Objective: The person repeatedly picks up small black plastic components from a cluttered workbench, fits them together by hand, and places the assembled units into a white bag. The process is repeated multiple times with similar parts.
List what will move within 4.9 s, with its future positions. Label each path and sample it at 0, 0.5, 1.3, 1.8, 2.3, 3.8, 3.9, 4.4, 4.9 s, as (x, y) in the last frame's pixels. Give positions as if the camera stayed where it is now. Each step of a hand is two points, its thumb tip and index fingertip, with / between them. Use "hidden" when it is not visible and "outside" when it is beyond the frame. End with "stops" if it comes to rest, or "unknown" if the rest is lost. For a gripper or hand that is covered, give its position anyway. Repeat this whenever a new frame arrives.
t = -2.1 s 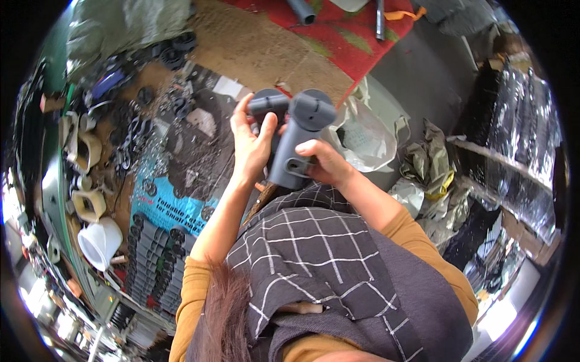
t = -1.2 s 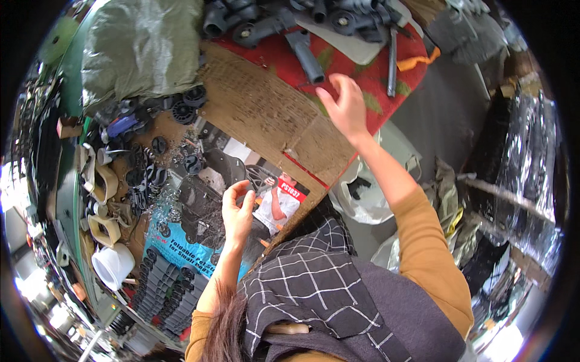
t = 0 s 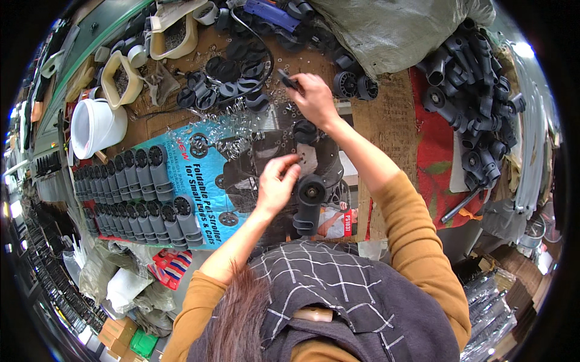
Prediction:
gray plastic hinge housing: (309, 204) (309, 204) (306, 209) (307, 210) (311, 211) (328, 180) (344, 180) (392, 191) (392, 191)
gray plastic hinge housing: (444, 107) (444, 107) (444, 107) (444, 107) (444, 107) (444, 107) (444, 107) (444, 107) (335, 177)
round dark plastic cap: (289, 81) (310, 186) (311, 184) (311, 186) (310, 186) (340, 169) (356, 170) (397, 177) (397, 177)
left hand: (298, 169)/(295, 156) (304, 182)/(306, 176) (304, 187)/(301, 170) (304, 195)/(305, 172) (309, 198)/(298, 176) (304, 133)/(330, 145) (328, 132)/(347, 149) (304, 167)/(303, 165) (314, 161)/(311, 151)
right hand: (289, 89)/(293, 80) (315, 179)/(309, 172) (316, 193)/(322, 179) (315, 193)/(319, 177) (313, 190)/(324, 175) (316, 208)/(335, 172) (331, 207)/(356, 174) (434, 123)/(453, 108) (343, 191)/(356, 168)

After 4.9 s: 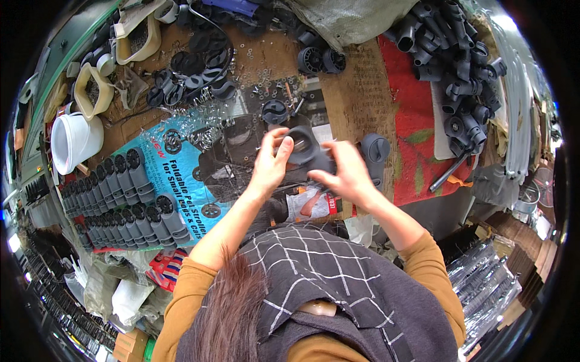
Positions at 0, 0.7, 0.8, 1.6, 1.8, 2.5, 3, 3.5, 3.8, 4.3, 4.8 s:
gray plastic hinge housing: (374, 160) (374, 160) (374, 160) (374, 160) (374, 160) (374, 160) (374, 160) (374, 160) (374, 160) (370, 152) (360, 240)
gray plastic hinge housing: (310, 154) (276, 198) (276, 198) (277, 192) (277, 191) (280, 167) (289, 187) (308, 223) (309, 212) (315, 212) (361, 221)
round dark plastic cap: (377, 148) (377, 148) (377, 148) (377, 148) (377, 148) (377, 148) (377, 148) (377, 148) (377, 148) (374, 141) (388, 235)
round dark plastic cap: (275, 112) (283, 161) (281, 164) (276, 161) (275, 161) (282, 145) (292, 162) (309, 187) (311, 180) (321, 166) (375, 199)
left hand: (286, 140)/(284, 131) (272, 152)/(274, 144) (276, 156)/(277, 147) (269, 168)/(263, 149) (268, 165)/(264, 147) (271, 154)/(263, 138) (255, 144)/(284, 145) (278, 165)/(297, 160) (278, 155)/(300, 160) (324, 196)/(312, 155) (351, 207)/(357, 175)
right hand: (321, 168)/(331, 143) (291, 157)/(285, 153) (290, 162)/(285, 157) (284, 169)/(289, 156) (283, 164)/(287, 152) (272, 192)/(283, 164) (281, 207)/(289, 174) (314, 200)/(320, 190) (292, 225)/(317, 193) (362, 158)/(384, 154) (360, 253)/(354, 228)

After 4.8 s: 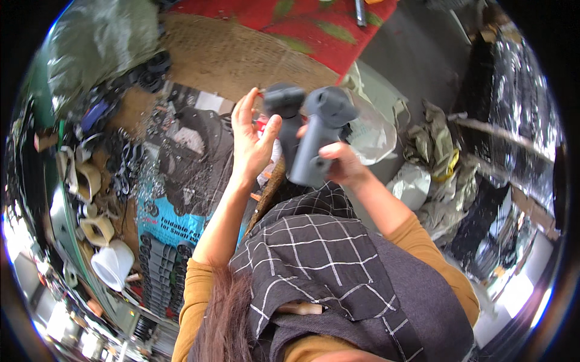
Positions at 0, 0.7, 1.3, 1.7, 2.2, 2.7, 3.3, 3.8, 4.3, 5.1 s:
gray plastic hinge housing: (319, 138) (344, 128) hidden hidden hidden hidden hidden hidden hidden hidden
gray plastic hinge housing: (286, 122) (342, 129) hidden hidden hidden hidden hidden hidden hidden hidden
gray plastic hinge housing: hidden hidden outside (229, 71) (212, 158) stops
purple corded power tool: (95, 115) (95, 115) (95, 115) (95, 115) (95, 115) (95, 115) (95, 115) (95, 115) (95, 116) (65, 201)
heap of round dark plastic caps: hidden hidden hidden hidden (125, 177) (125, 177) (113, 180) (116, 179) (133, 133) (133, 133)
left hand: (275, 121)/(249, 95) (243, 132)/(233, 117) (203, 157)/(194, 150) (194, 115)/(191, 112) (151, 151)/(138, 154) (81, 202)/(76, 210) (112, 178)/(107, 177) (121, 170)/(110, 177) (99, 150)/(97, 154) (77, 192)/(76, 196)
right hand: (330, 150)/(306, 134) (345, 125)/(350, 123) outside (266, 63)/(265, 49) (175, 106)/(176, 104) (133, 163)/(118, 163) (125, 153)/(117, 147) (96, 7)/(95, 16) (84, 120)/(85, 113) (59, 183)/(55, 172)

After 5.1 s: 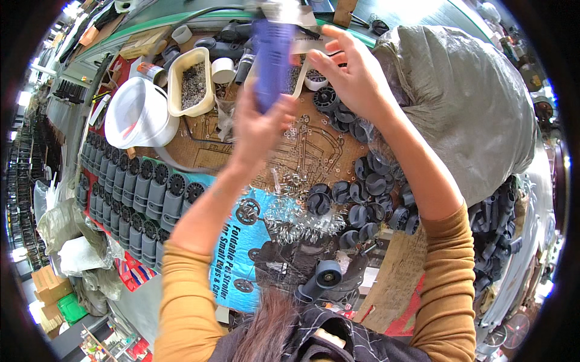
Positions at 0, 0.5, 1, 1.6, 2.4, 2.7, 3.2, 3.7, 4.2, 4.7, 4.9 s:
purple corded power tool: (272, 59) (193, 65) (183, 72) stops
gray-green woven sack: (458, 109) (458, 109) (458, 109) (466, 121) (465, 157) (467, 162) (467, 164) (466, 150) (462, 165) (463, 179) (459, 176)
heap of round dark plastic caps: (358, 199) (358, 199) (358, 199) (358, 199) (368, 156) (354, 161) (361, 169) (356, 165) (356, 165) (373, 176) (351, 182)
left hand: (289, 98)/(275, 84) (199, 86)/(188, 82) (269, 90)/(268, 80) (319, 107)/(321, 99) (388, 106)/(383, 86) (401, 105)/(399, 101) (415, 164)/(417, 152) (402, 108)/(400, 99) (369, 121)/(360, 117) (429, 147)/(432, 133) (391, 178)/(396, 173)
right hand: (315, 60)/(328, 44) (283, 88)/(282, 81) (324, 101)/(323, 97) (394, 78)/(383, 64) (499, 107)/(501, 103) (517, 106)/(520, 104) (513, 112)/(513, 113) (465, 127)/(465, 117) (497, 128)/(497, 130) (506, 120)/(505, 118) (498, 121)/(496, 118)

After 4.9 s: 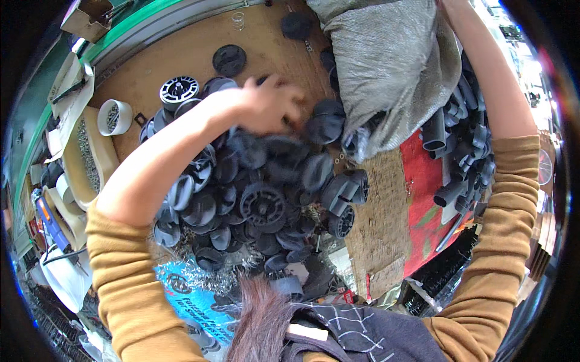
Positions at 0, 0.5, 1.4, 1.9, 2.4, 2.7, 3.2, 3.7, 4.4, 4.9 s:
gray plastic hinge housing: (287, 289) (287, 289) (287, 289) (287, 289) (287, 289) (284, 294) (296, 315) (296, 323) (294, 311) (296, 310)
gray plastic hinge housing: hidden hidden hidden hidden (398, 229) (397, 243) stops
round dark plastic cap: hidden hidden hidden hidden (302, 267) (302, 267) (304, 293) (301, 325) (292, 300) (294, 298)
gray-green woven sack: (388, 68) hidden (550, 174) outside stops
heap of round dark plastic caps: (249, 172) (233, 193) (231, 202) stops
left hand: (286, 142)/(293, 124) (199, 199)/(199, 172) outside (257, 134)/(254, 107) (265, 312)/(255, 302) (272, 279)/(263, 268) (288, 302)/(277, 293) (293, 320)/(286, 310) (284, 296)/(275, 278) (285, 294)/(278, 278)
right hand: outside (298, 57)/(295, 11) (364, 96)/(372, 83) (416, 96)/(434, 95) (403, 238)/(398, 229) (358, 253)/(361, 246) (309, 282)/(312, 278) (304, 314)/(302, 305) (299, 293)/(302, 279) (300, 294)/(301, 281)

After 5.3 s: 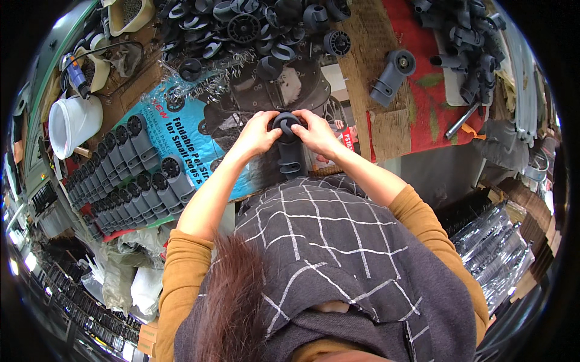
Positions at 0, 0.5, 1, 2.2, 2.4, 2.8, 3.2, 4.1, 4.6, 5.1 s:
gray plastic hinge housing: (290, 150) (290, 147) (287, 137) (355, 106) (416, 100) (412, 111) stops
gray plastic hinge housing: (392, 77) (392, 77) (392, 77) (392, 77) (392, 77) (379, 69) (287, 132) (290, 145) stops
round dark plastic cap: (286, 127) (283, 122) (284, 104) (360, 90) (419, 94) stops
round dark plastic cap: hidden hidden hidden hidden (281, 53) (281, 53) (283, 54) (284, 117) stops
left hand: (279, 133)/(275, 112) (285, 133)/(269, 115) (254, 93)/(266, 87) (271, 77)/(286, 80) (266, 98)/(270, 97) (285, 102)/(286, 100) (277, 116)/(269, 99) (275, 122)/(266, 109) (279, 126)/(271, 112) (279, 126)/(274, 109)
right hand: (293, 127)/(294, 115) (287, 126)/(299, 109) (283, 155)/(279, 136) (335, 129)/(356, 104) (400, 102)/(425, 108) (352, 86)/(385, 73) (287, 60)/(297, 54) (294, 120)/(301, 111) (293, 121)/(295, 109) (290, 120)/(293, 109)

